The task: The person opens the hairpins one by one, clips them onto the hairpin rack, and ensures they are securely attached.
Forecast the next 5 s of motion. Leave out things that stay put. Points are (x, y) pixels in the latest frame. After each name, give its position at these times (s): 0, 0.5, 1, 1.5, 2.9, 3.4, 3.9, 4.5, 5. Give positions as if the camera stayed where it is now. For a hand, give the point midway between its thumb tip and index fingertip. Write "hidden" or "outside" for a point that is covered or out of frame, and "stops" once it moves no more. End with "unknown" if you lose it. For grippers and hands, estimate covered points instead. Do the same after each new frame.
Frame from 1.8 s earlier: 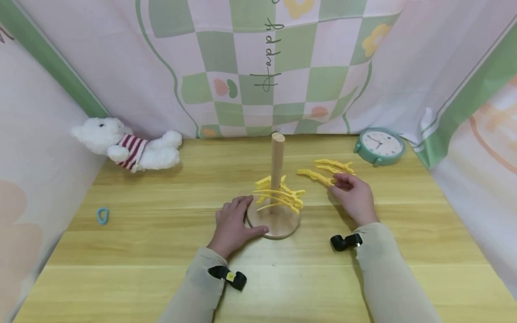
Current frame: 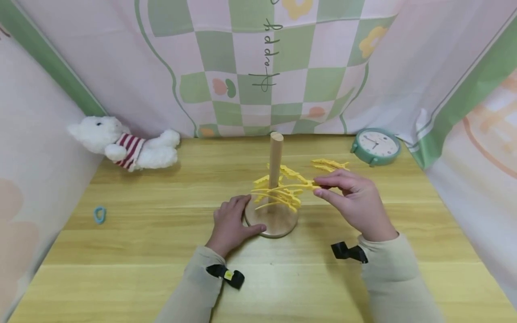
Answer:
yellow hair clip: (296, 180) (286, 181) (282, 181) stops
right hand: (326, 187) (314, 189) (307, 190) (306, 190) (315, 191) (335, 176) (348, 172) (357, 174) (360, 175)

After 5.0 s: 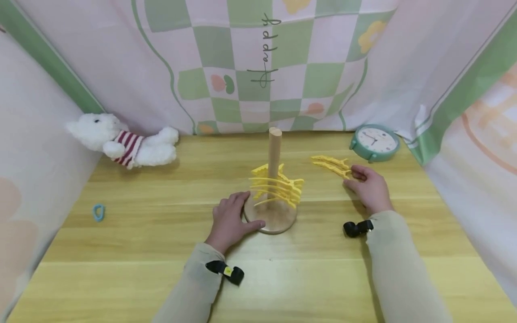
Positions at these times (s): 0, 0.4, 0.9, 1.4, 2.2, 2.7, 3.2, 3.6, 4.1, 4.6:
yellow hair clip: (330, 167) (330, 167) (331, 170) (334, 161) (313, 159) (299, 166) (284, 168) stops
right hand: (359, 172) (356, 174) (357, 173) (358, 169) (346, 173) (331, 180) (315, 181) (310, 181) stops

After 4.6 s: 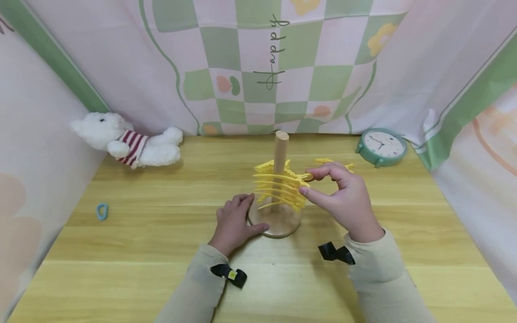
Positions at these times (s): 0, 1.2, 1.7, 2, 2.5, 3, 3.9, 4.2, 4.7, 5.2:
yellow hair clip: (334, 161) (334, 161) (334, 161) (334, 161) (334, 161) (334, 161) (336, 164) (334, 164) (332, 171) (333, 173)
right hand: (314, 185) (332, 170) (349, 161) (353, 161) (359, 165) (363, 169) (360, 167) (357, 169) (355, 172) (352, 172)

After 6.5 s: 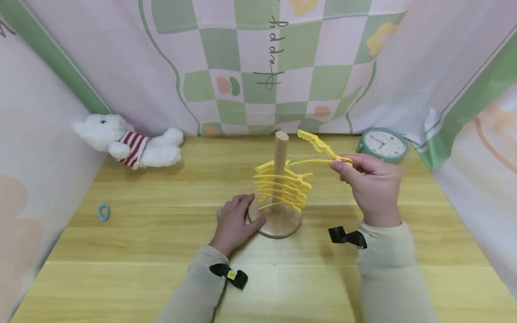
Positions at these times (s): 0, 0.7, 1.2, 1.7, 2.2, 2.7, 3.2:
yellow hair clip: (322, 153) (295, 162) (290, 165) (289, 168) stops
right hand: (346, 162) (317, 172) (309, 175) (307, 176) (306, 177) (311, 182) (313, 183)

